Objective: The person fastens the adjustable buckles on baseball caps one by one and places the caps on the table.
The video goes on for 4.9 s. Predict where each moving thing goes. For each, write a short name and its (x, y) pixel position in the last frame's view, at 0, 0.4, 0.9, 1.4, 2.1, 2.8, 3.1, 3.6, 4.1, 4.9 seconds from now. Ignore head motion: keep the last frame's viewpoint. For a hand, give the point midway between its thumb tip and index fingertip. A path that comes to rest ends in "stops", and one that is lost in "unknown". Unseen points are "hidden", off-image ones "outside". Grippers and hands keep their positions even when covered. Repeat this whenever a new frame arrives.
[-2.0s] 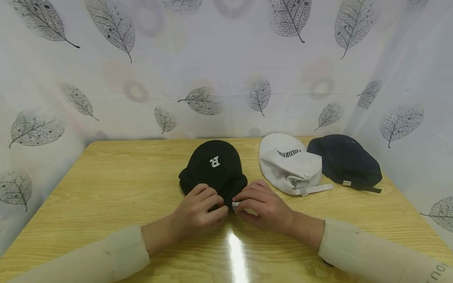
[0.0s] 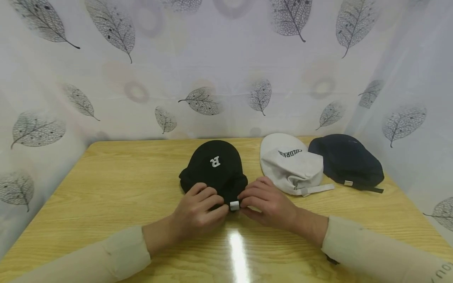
left hand: (226, 208) (231, 210) (237, 208) (238, 208) (235, 209) (233, 206) (234, 204) (233, 200) (232, 203) (232, 204)

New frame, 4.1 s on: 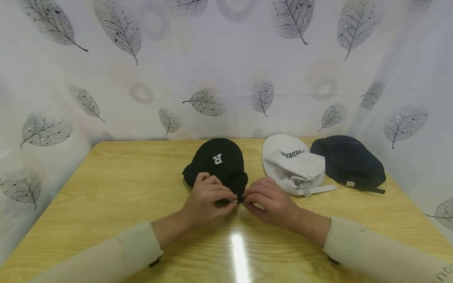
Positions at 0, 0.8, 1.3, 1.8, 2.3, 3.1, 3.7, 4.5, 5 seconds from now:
right hand: (243, 204) (246, 204) (244, 204) (245, 206) (249, 203) (242, 207) (248, 206) (257, 202) (257, 208)

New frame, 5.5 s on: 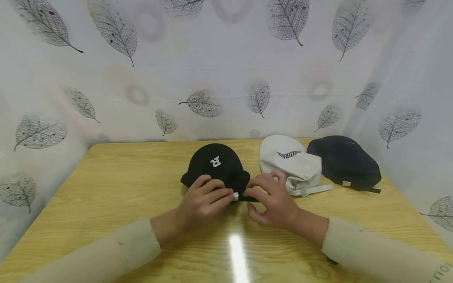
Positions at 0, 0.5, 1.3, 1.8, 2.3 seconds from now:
black baseball cap with white R: (215, 173) (220, 176) (221, 176) (223, 180) (232, 184)
left hand: (234, 195) (242, 199) (237, 200) (221, 194) (228, 197)
right hand: (246, 198) (241, 201) (244, 202) (242, 211) (244, 196)

